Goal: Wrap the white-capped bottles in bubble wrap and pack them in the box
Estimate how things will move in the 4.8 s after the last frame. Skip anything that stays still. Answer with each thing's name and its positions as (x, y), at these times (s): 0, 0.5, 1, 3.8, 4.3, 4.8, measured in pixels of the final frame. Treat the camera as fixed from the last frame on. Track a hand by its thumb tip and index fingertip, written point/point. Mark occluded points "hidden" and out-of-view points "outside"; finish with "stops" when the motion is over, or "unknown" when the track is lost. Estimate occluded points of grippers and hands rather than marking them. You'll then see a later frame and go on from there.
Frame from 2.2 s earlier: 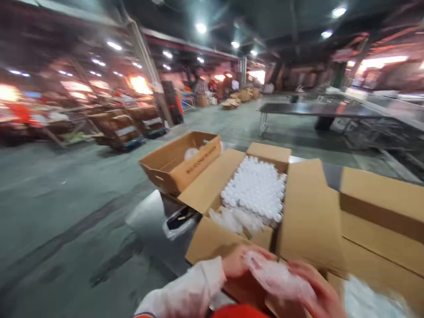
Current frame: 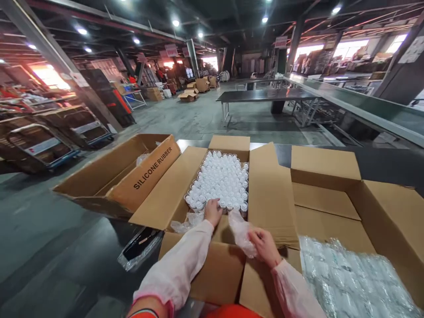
bubble wrap pouch: (242, 232) (245, 236) (230, 239) (239, 257) (233, 273) (249, 276)
white-capped bottle: hidden (211, 209) (228, 282) hidden hidden (247, 280)
left hand: (222, 210)/(221, 200) (205, 208)/(206, 201) (232, 256)/(239, 262) (226, 278)/(232, 270) (215, 309)/(233, 284) (233, 305)/(241, 293)
right hand: (247, 229)/(248, 243) (249, 242)/(245, 243) (237, 248)/(234, 247) unknown

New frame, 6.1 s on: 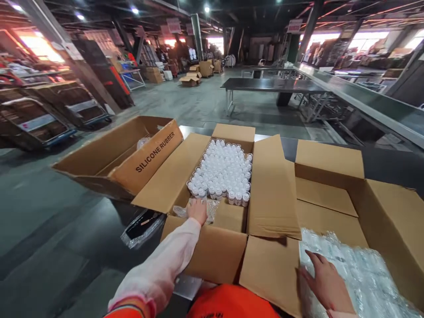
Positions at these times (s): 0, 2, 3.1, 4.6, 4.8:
bubble wrap pouch: (207, 209) (233, 232) (223, 219) (255, 246) (248, 245)
white-capped bottle: hidden hidden (224, 218) (255, 243) (246, 244)
right hand: (303, 268)/(302, 255) (236, 240)/(231, 240) (232, 253)/(223, 244) (255, 254)/(263, 220) (253, 260)/(256, 243)

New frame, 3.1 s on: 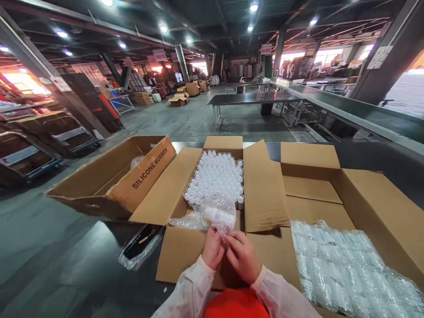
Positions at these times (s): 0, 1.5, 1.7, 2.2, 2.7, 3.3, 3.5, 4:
bubble wrap pouch: (219, 215) (248, 232) (243, 236) (326, 263) (309, 272) hidden hidden hidden
white-capped bottle: (219, 216) (248, 230) (242, 236) (326, 263) (309, 272) hidden hidden hidden
bubble wrap pouch: (192, 220) (192, 220) (192, 220) (192, 220) (196, 220) (214, 212) (217, 221) (245, 211)
left hand: (228, 227)/(225, 224) (233, 225)/(245, 219) (249, 244)/(246, 233) (251, 235)/(243, 219) (210, 213)/(209, 210) (214, 199)/(210, 200) (212, 204)/(212, 203) (204, 202)/(197, 200)
right hand: (230, 246)/(220, 238) (249, 241)/(254, 212) (250, 250)/(250, 234) (313, 263)/(327, 252) (306, 271)/(313, 260) (236, 210)/(241, 191) (236, 210)/(229, 209) (245, 203)/(248, 203)

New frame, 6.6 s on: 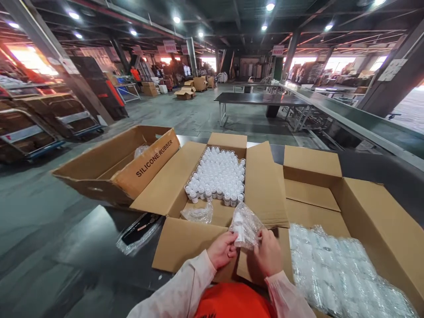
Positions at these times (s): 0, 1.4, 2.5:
bubble wrap pouch: (246, 226) (236, 234) (243, 252)
white-capped bottle: (238, 231) (238, 230) (243, 252)
right hand: (261, 242)/(258, 240) (237, 257)/(230, 241) (253, 262)/(249, 244)

